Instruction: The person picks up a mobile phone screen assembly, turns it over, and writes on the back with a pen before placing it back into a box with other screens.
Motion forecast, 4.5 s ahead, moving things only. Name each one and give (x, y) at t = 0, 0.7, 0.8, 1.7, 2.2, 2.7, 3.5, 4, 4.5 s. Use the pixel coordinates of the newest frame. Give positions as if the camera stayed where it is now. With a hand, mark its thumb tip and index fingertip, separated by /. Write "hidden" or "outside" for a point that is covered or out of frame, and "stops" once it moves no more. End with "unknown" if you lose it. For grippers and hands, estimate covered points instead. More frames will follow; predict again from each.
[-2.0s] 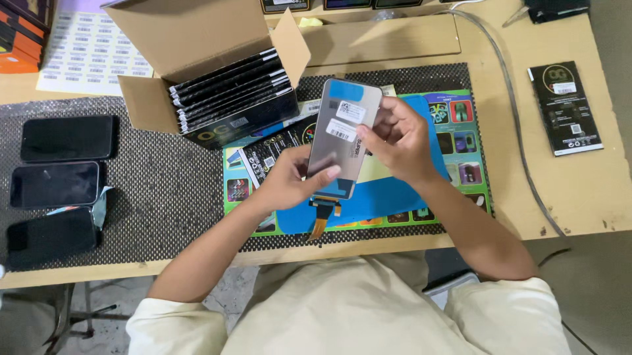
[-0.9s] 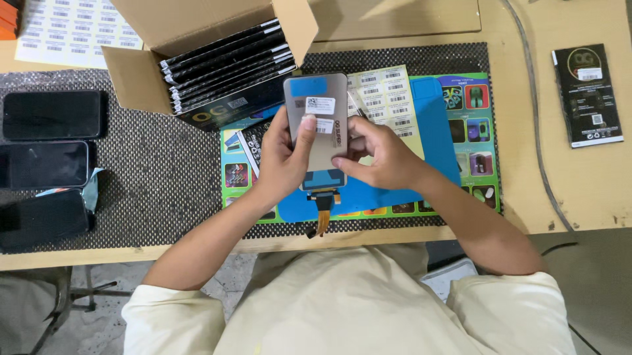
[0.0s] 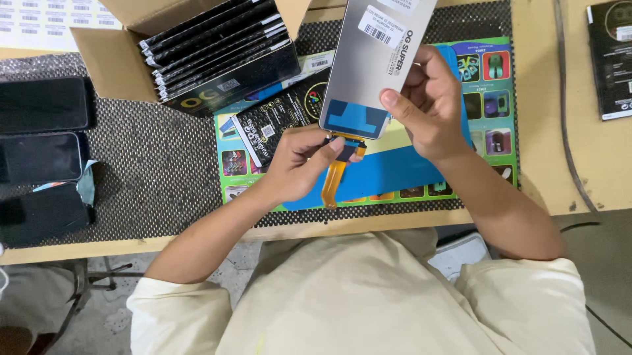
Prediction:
phone screen assembly with orange flex cable: (377, 59) (371, 66) (367, 66) (436, 16) (406, 28) (391, 43) (393, 40) stops
left hand: (341, 142)/(354, 158) (343, 148)/(355, 160) (346, 149)/(354, 152) (355, 153)/(357, 114) (358, 198)/(362, 176) (358, 205)/(360, 179) (348, 192)/(359, 179) (358, 215)/(358, 180) (361, 211)/(360, 179)
right hand: (387, 94)/(395, 55) (385, 100)/(387, 63) (381, 100)/(382, 67) (450, 35)/(461, 2) (419, 49)/(433, 13) (407, 62)/(417, 28) stops

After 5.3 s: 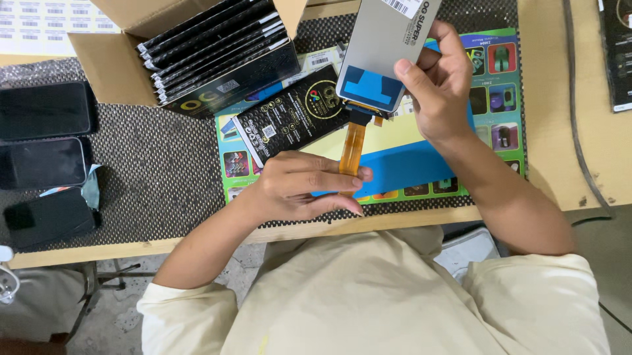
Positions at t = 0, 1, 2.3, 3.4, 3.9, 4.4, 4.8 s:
phone screen assembly with orange flex cable: (391, 39) (389, 41) (385, 42) (388, 42) (392, 40) (414, 44) (385, 62)
left hand: (360, 214)/(361, 184) (360, 214)/(358, 185) (355, 195)/(334, 193) (348, 190)/(352, 192) (356, 223)/(330, 190) (315, 138)/(331, 147) (354, 153)/(361, 149)
right hand: (402, 65)/(412, 23) (400, 66)/(408, 29) (396, 66)/(406, 29) (399, 66)/(410, 27) (404, 64)/(416, 24) (422, 76)/(445, 32) (392, 101)/(403, 61)

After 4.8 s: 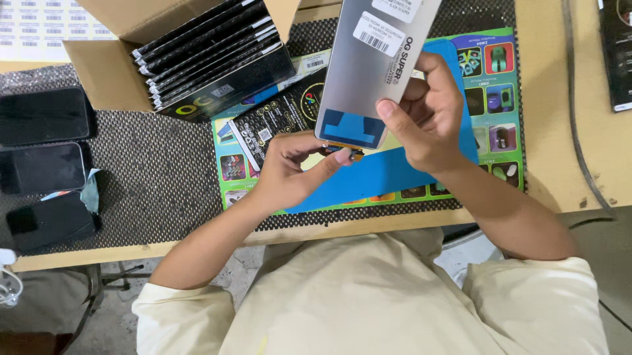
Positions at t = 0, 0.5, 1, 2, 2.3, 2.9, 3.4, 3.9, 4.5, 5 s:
phone screen assembly with orange flex cable: (377, 64) (366, 67) (351, 70) (405, 31) (361, 63) (358, 89) (316, 137) (315, 125) (324, 80) (300, 84)
left hand: (347, 156)/(354, 151) (333, 153)/(314, 176) (341, 165)/(342, 150) (337, 170)/(323, 122) (342, 194)/(333, 163) (349, 175)/(346, 186) (331, 200)/(335, 210) (343, 196)/(334, 182) (300, 126)/(303, 80) (287, 105)/(298, 86)
right hand: (385, 104)/(395, 62) (382, 100)/(385, 58) (371, 111)/(365, 76) (412, 60)/(424, 27) (372, 100)/(376, 64) (376, 156)/(381, 112) (348, 159)/(330, 130) (350, 143)/(326, 117) (355, 130)/(353, 95) (473, 53)/(469, 43)

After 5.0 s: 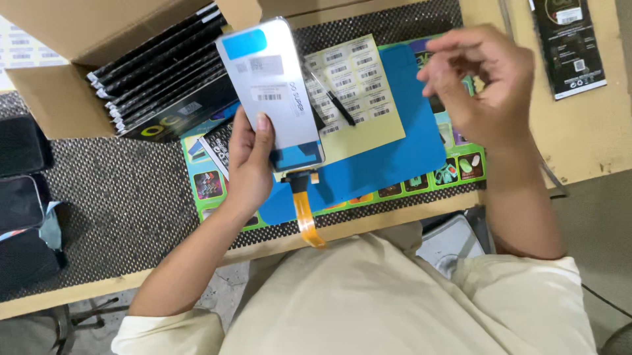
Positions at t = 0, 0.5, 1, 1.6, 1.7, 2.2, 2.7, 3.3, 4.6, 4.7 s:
phone screen assembly with orange flex cable: (272, 97) (227, 82) (208, 80) (210, 77) (207, 76) (228, 93) (293, 131) (309, 126) stops
black and clear pen: (331, 98) (331, 98) (331, 98) (331, 98) (331, 98) (321, 94) (396, 115) (367, 128) (357, 128) (356, 128)
left hand: (261, 119)/(270, 99) (214, 106)/(221, 81) (188, 102)/(202, 80) (194, 97)/(208, 82) (189, 98)/(201, 77) (245, 101)/(232, 94) (318, 131)/(308, 124) (298, 126)/(325, 139) (298, 126)/(324, 131) (297, 130)/(320, 134)
right hand: (433, 60)/(428, 50) (360, 148)/(342, 149) (313, 159)/(290, 130) (354, 92)/(353, 88) (360, 83)/(361, 78) (345, 105)/(343, 95) (350, 115)/(367, 108) (322, 113)/(342, 125) (325, 105)/(345, 122) (323, 107)/(345, 124)

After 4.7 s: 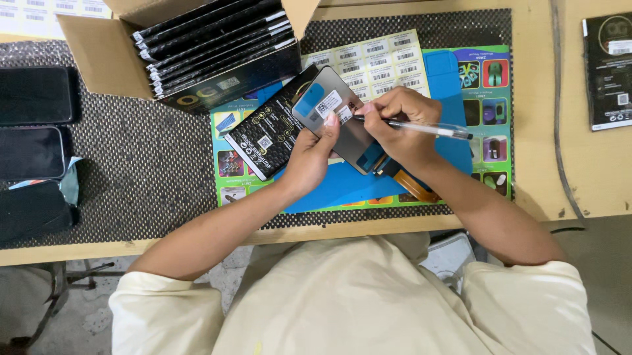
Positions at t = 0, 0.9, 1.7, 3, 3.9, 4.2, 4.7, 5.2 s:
phone screen assembly with orange flex cable: (342, 120) (342, 120) (350, 146) (403, 49) (337, 83) hidden hidden hidden
black and gold screen sleeve: (273, 128) (273, 128) (273, 128) (312, 117) (272, 105) (193, 55) (212, 38) hidden
black cardboard OG box of screens: (217, 55) (217, 55) (217, 55) (217, 55) (217, 55) (217, 55) (217, 55) (219, 28)
black and clear pen: (415, 126) (418, 131) (409, 103) stops
left hand: (329, 122)/(349, 130) (333, 113)/(359, 127) (352, 125)/(359, 115) (347, 130)/(323, 62) (287, 110)/(291, 83) (165, 63)/(168, 31) (225, 42)/(219, 24) (254, 79)/(241, 18)
right hand: (363, 102)/(382, 122) (364, 101)/(381, 123) (404, 78)/(403, 51) (467, 44)/(482, 13) (387, 104)/(385, 84) (383, 104)/(381, 98) (380, 106)/(374, 101) (382, 97)/(377, 91)

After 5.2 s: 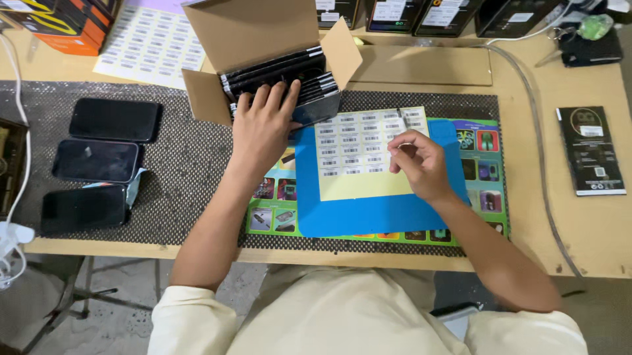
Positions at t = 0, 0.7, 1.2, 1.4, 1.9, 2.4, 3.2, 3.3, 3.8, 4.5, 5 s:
black cardboard OG box of screens: (279, 89) (353, 147) (351, 148) (353, 146) (355, 145) (359, 145) (357, 145) (356, 145) (356, 147) (275, 78) (225, 39)
left hand: (296, 127)/(296, 84) (373, 196)/(353, 141) (280, 118)/(292, 96) (311, 131)/(319, 92) (299, 141)/(315, 134) (337, 180)/(339, 141) (332, 162)/(338, 145) (334, 166)/(334, 129) (324, 178)/(316, 103) (256, 106)/(230, 58) (252, 69)/(191, 47)
right hand: (393, 150)/(389, 145) (421, 136)/(411, 144) (396, 140)/(395, 112) (396, 141)/(395, 116) (440, 165)/(403, 148) (390, 178)/(391, 167) (390, 182)/(391, 173) (381, 193)/(388, 166) (377, 193)/(394, 123) (411, 136)/(428, 98) (398, 147)/(403, 120)

